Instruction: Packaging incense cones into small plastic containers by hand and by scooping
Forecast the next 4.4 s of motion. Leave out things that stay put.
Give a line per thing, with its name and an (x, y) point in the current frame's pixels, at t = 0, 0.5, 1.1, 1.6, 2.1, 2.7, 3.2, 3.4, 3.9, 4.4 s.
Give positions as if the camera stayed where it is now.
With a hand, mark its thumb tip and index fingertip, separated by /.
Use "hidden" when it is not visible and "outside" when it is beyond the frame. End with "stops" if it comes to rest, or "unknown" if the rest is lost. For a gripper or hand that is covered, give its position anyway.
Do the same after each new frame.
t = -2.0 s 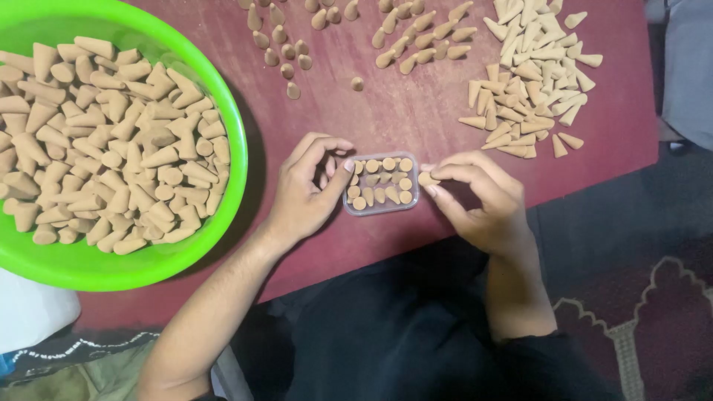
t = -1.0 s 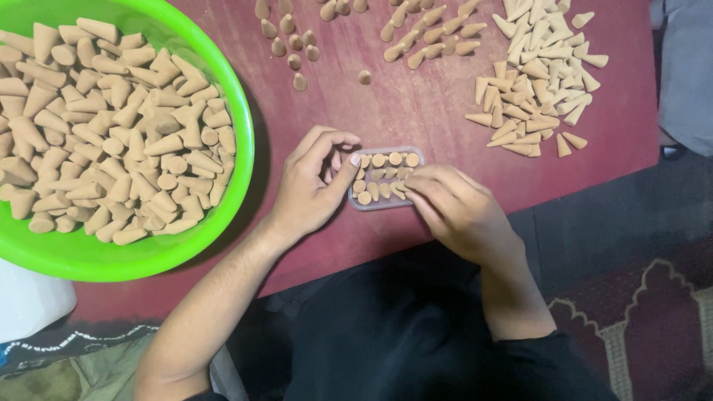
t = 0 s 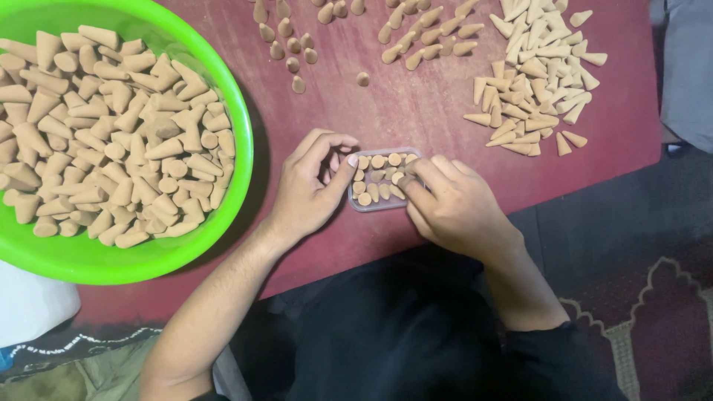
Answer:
tan incense cone: (399, 178) (397, 178) (395, 179) (445, 129) (422, 98) stops
tan incense cone: hidden hidden hidden hidden hidden (420, 27) (450, 147) (424, 169) (401, 168) (400, 170)
right hand: (407, 189)/(408, 187) (414, 179)/(410, 174) (396, 187)/(404, 177) (445, 135)/(445, 122) (437, 31)/(442, 16) (413, 23)/(417, 16) (454, 152)/(447, 134) (429, 174)/(420, 162) (401, 175)/(404, 171) (400, 178)/(406, 177)

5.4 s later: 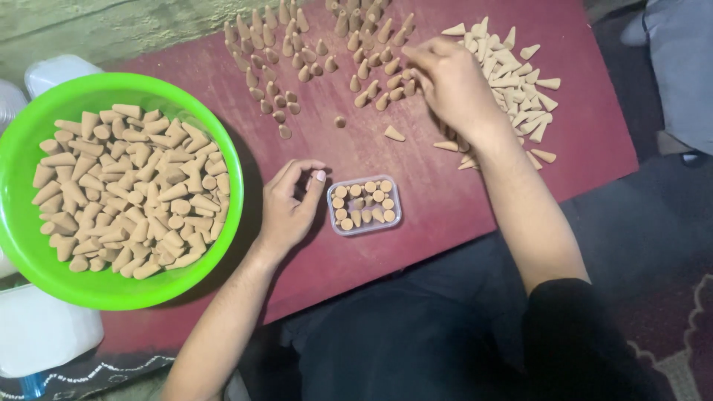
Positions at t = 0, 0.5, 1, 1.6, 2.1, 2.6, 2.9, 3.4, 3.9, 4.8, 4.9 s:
tan incense cone: (408, 74) (412, 66) (393, 205) (426, 187) (369, 190) (366, 195) stops
tan incense cone: hidden (403, 54) (394, 225) (347, 195) (324, 217) (319, 217) (321, 217) (328, 222) (381, 239) (378, 208) (379, 208)
left hand: (321, 172)/(325, 170) (320, 172)/(324, 169) (392, 242)/(389, 216) (350, 219)/(358, 204) (314, 229)/(315, 219) (301, 226)/(300, 217) (304, 227)/(303, 218) (313, 231)/(312, 223) (383, 247)/(371, 236) (304, 229)/(298, 219) (304, 229)/(298, 219)
right hand: (411, 69)/(400, 54) (411, 60)/(405, 57) (409, 226)/(417, 215) (425, 201)/(436, 183) (375, 205)/(376, 202) (365, 206)/(360, 202) (362, 203)/(358, 202) (371, 208)/(362, 200) (381, 243)/(378, 241) (374, 216)/(373, 213) (373, 217)/(378, 214)

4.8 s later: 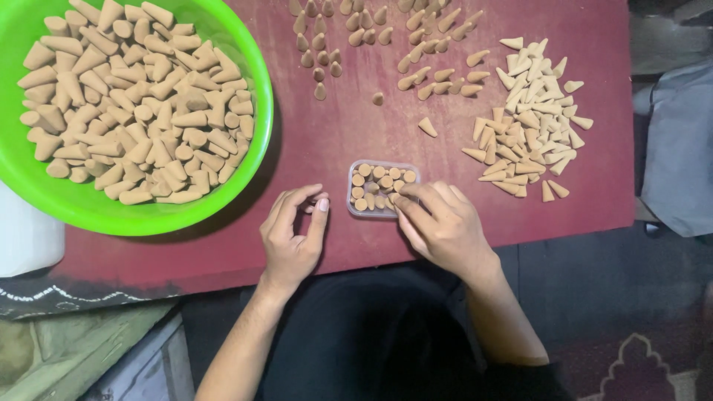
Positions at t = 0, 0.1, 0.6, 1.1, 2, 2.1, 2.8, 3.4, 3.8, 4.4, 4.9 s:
tan incense cone: hidden hidden hidden hidden (395, 47) (402, 56) (375, 190) (368, 183) stops
left hand: (323, 199)/(321, 187) (323, 199)/(320, 187) (325, 200)/(322, 188) (322, 199)/(319, 187) (319, 201)/(319, 190) (319, 202)/(319, 190) (385, 198)/(395, 183) (381, 183)/(385, 183) (382, 185)/(384, 184) stops
right hand: (398, 204)/(398, 201) (396, 205)/(401, 204) (429, 174)/(428, 160) (433, 88)/(435, 57) (399, 43)/(402, 46) (402, 56)/(408, 56) (439, 183)/(437, 178) (456, 188)/(454, 184) stops

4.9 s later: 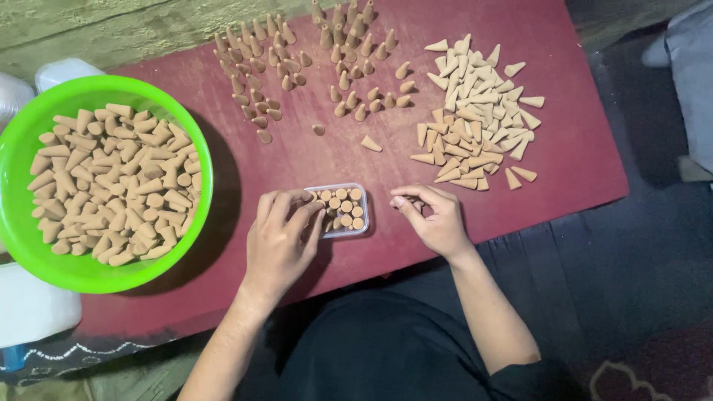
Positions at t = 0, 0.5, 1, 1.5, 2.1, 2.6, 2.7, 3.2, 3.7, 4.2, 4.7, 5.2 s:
tan incense cone: hidden hidden hidden hidden hidden (336, 211) (326, 213) (325, 218) (327, 215) (318, 217) (327, 217) (327, 217)
tan incense cone: hidden hidden hidden hidden hidden (311, 221) (300, 224) (268, 222) (263, 223) (279, 231) (317, 239) (325, 235)
left hand: (319, 211)/(318, 207) (313, 205)/(317, 198) (250, 84)/(251, 65) (282, 67)/(283, 71) (282, 68)/(282, 61) (314, 213)/(319, 205) (308, 216)/(311, 208) (261, 226)/(261, 218) (258, 227)/(256, 220) (272, 234)/(270, 227) (310, 241)/(304, 236) (310, 240)/(307, 230)
right hand: (396, 196)/(389, 193) (397, 197)/(387, 194) (394, 198)/(391, 193) (397, 197)/(392, 192) (397, 197)/(393, 190) (340, 222)/(339, 203) (331, 218)/(327, 206) (324, 224)/(316, 220) (321, 221)/(318, 222) (313, 230)/(303, 220) (323, 242)/(316, 235) (334, 243)/(335, 227)

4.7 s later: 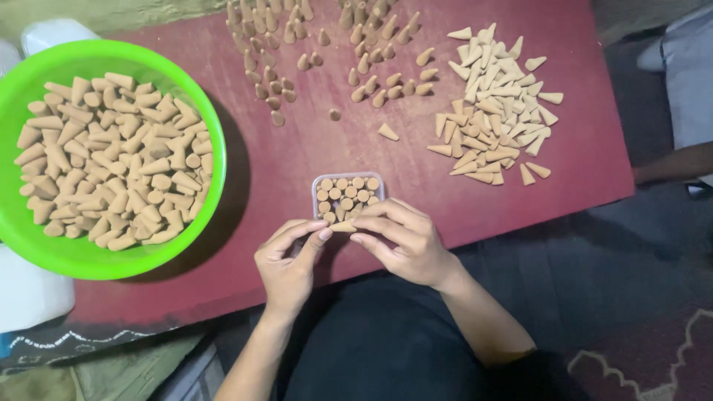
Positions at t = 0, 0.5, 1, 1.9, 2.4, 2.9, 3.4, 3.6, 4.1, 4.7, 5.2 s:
tan incense cone: (343, 227) (347, 222) (349, 221) (345, 213) (352, 205) (337, 207) stops
left hand: (331, 229)/(325, 223) (331, 228)/(328, 217) (309, 219)/(306, 218) (290, 214)/(296, 209) (303, 216)/(302, 212) (301, 216)/(301, 215) (302, 216)/(301, 215) (302, 217)/(302, 216) (296, 213)/(296, 206) (241, 53)/(253, 42) (266, 55)/(276, 43)
right hand: (352, 231)/(346, 223) (361, 232)/(364, 216) (357, 228)/(360, 221) (352, 216)/(347, 211) (357, 209)/(354, 208) (335, 212)/(328, 213) (333, 211)/(330, 214) (336, 211)/(333, 213) (376, 203)/(367, 201) (422, 187)/(417, 183) (424, 184)/(418, 179)

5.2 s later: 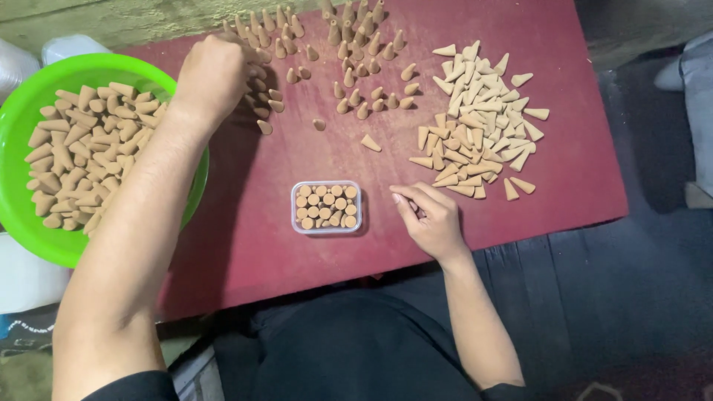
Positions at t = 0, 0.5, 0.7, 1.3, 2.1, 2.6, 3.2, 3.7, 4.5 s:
tan incense cone: hidden (321, 182) (332, 226) (371, 205) (360, 217) (365, 214) (359, 217) (325, 218) (330, 220)
tan incense cone: hidden hidden (327, 238) (264, 212) (245, 206) (245, 206) hidden hidden hidden
left hand: (254, 69)/(264, 58) (309, 189)/(314, 182) (318, 229)/(321, 224) (252, 211)/(254, 206) (317, 211)/(320, 180) (321, 214)/(322, 180) (330, 213)/(331, 186) stops
right hand: (396, 194)/(390, 189) (388, 211)/(386, 204) (336, 239)/(338, 221) (384, 210)/(380, 206) (356, 227)/(334, 217) (361, 225)/(338, 214) (356, 219)/(351, 203) (328, 225)/(323, 225) (335, 232)/(334, 212)

